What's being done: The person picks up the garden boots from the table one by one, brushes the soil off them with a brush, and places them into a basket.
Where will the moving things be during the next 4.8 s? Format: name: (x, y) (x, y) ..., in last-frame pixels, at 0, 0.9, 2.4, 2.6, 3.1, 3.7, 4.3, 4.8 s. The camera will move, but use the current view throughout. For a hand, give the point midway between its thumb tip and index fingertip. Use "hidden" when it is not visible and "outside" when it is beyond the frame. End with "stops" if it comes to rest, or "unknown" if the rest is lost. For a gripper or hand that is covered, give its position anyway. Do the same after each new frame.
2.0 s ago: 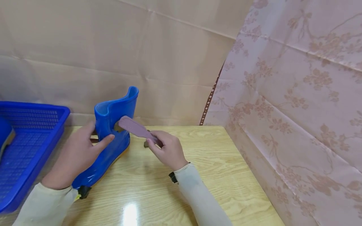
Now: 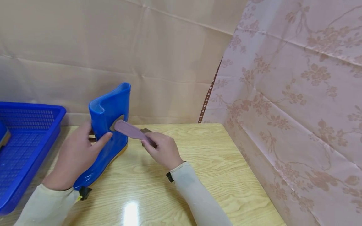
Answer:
mauve cleaning brush: (135, 132) (136, 133) (159, 116) (157, 117) (159, 118) (166, 118) (170, 118) (179, 134)
flat brown soil clump: (117, 122) (125, 121) (146, 134) stops
right hand: (143, 140) (144, 139) (163, 132) (162, 132) (165, 132) (171, 128) (174, 131) (182, 141)

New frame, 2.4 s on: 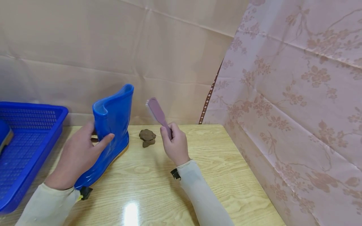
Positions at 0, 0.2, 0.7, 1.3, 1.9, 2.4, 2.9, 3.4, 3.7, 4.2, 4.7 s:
mauve cleaning brush: (160, 117) (158, 117) (160, 118) (167, 119) (171, 118) (180, 135) (182, 141) (180, 144) (180, 148) stops
left hand: (109, 128) (110, 127) (110, 129) (109, 127) (110, 127) (110, 127) (110, 128) (110, 128) (110, 128) (107, 127) (102, 134)
right hand: (164, 132) (164, 132) (166, 132) (172, 129) (175, 131) (183, 141) (186, 144) (182, 148) (181, 127) (176, 122) (176, 126)

